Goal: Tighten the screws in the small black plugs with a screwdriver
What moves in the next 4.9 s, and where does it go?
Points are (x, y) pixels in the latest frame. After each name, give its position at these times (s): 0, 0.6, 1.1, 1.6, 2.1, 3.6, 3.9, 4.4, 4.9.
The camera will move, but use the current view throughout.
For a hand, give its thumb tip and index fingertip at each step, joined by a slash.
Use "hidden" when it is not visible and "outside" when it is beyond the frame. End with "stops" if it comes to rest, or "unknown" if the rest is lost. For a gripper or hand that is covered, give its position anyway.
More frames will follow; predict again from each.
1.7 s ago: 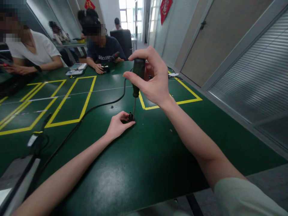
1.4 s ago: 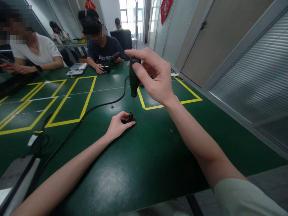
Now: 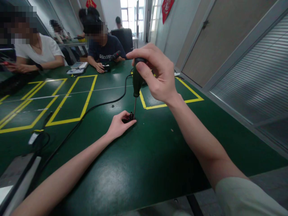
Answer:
right hand: (137, 65)/(124, 60) (126, 71)/(122, 56) (128, 73)/(125, 58) (133, 69)/(123, 56) (128, 73)/(127, 61) (128, 75)/(128, 58) (130, 72)/(127, 60) (131, 74)/(129, 57) (134, 70)/(129, 56)

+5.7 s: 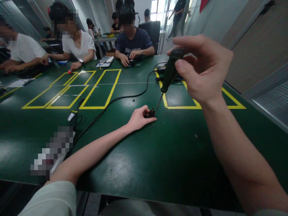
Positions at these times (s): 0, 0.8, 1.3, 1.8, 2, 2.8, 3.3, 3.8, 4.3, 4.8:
green and black screwdriver: (166, 82) (168, 83) (167, 82) (168, 84) (166, 82) (166, 82) (167, 82) (181, 79) (171, 82) (167, 84)
left hand: (157, 120)/(148, 116) (157, 120)/(149, 116) (157, 120)/(148, 116) (157, 120)/(148, 115) (157, 120)/(149, 115) (157, 118)/(149, 116) (157, 118)/(149, 116) (158, 122)/(147, 113) (155, 124)/(156, 112) (157, 124)/(152, 117)
right hand: (172, 64)/(171, 43) (177, 63)/(170, 48) (169, 68)/(169, 50) (167, 71)/(172, 46) (173, 66)/(174, 41) (171, 68)/(172, 48) (174, 65)/(180, 40) (189, 53)/(197, 30) (180, 57)/(183, 47) (173, 64)/(173, 56)

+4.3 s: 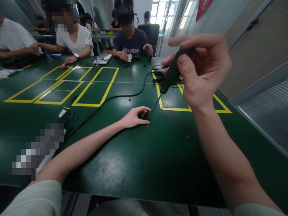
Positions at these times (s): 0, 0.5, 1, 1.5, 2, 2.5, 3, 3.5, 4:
left hand: (150, 124)/(151, 113) (152, 125)/(148, 118) stops
right hand: (178, 59)/(181, 49) (171, 65)/(171, 58) (165, 69)/(166, 60) (172, 69)/(168, 59) (167, 71)/(173, 64) (162, 72)/(165, 56) (165, 69)/(164, 55) (165, 69)/(166, 52) (169, 66)/(167, 41)

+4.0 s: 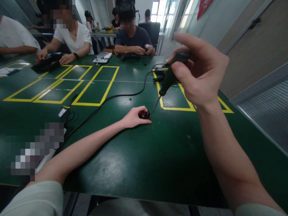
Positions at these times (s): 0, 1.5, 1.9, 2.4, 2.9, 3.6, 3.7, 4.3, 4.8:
right hand: (172, 65)/(170, 39) (176, 62)/(175, 41) (181, 60)/(173, 46) (171, 69)/(174, 44) (181, 62)/(175, 43) (173, 66)/(176, 46) (181, 60)/(175, 47) (175, 64)/(176, 47) (169, 71)/(170, 46)

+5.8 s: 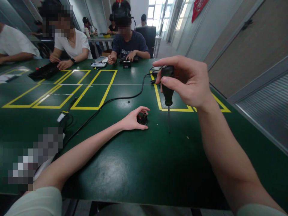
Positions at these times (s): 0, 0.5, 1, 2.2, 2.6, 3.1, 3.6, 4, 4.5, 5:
green and black screwdriver: (168, 97) (164, 88) (160, 88) stops
left hand: (148, 129)/(149, 112) (150, 127)/(148, 115) (150, 125)/(147, 120) stops
right hand: (158, 81)/(152, 68) (165, 70)/(163, 54) (160, 75)/(160, 58) (165, 73)/(160, 57) (162, 76)/(161, 57) (165, 71)/(165, 44) (173, 68)/(164, 54) (171, 68)/(163, 56) (164, 73)/(164, 57) (162, 74)/(167, 53)

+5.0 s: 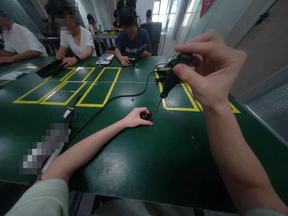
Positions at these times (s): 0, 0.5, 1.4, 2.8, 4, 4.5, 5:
green and black screwdriver: (168, 86) (169, 85) (168, 85) (167, 86) (167, 83) (167, 82) (193, 89)
right hand: (171, 70)/(178, 46) (183, 60)/(177, 45) (180, 63)/(176, 49) (173, 69)/(176, 52) (173, 66)/(174, 45) (176, 64)/(170, 48) (190, 54)/(174, 52)

